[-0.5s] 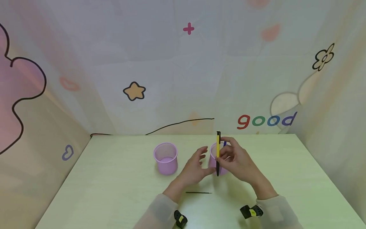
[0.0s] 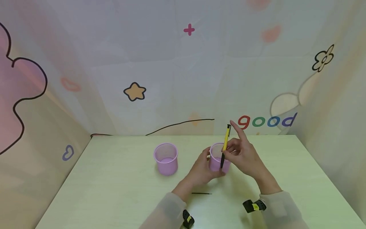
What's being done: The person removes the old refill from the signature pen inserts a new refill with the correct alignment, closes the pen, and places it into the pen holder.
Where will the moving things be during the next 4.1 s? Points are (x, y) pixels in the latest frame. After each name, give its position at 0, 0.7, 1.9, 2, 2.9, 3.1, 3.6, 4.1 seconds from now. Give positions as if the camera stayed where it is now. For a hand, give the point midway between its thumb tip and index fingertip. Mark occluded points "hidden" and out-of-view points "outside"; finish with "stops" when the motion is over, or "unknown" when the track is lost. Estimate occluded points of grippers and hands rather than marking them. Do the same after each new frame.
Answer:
yellow and black pen: (225, 146) (227, 143) (222, 150) (221, 150) (220, 153) stops
right hand: (225, 136) (227, 130) (220, 137) (220, 138) (219, 143) stops

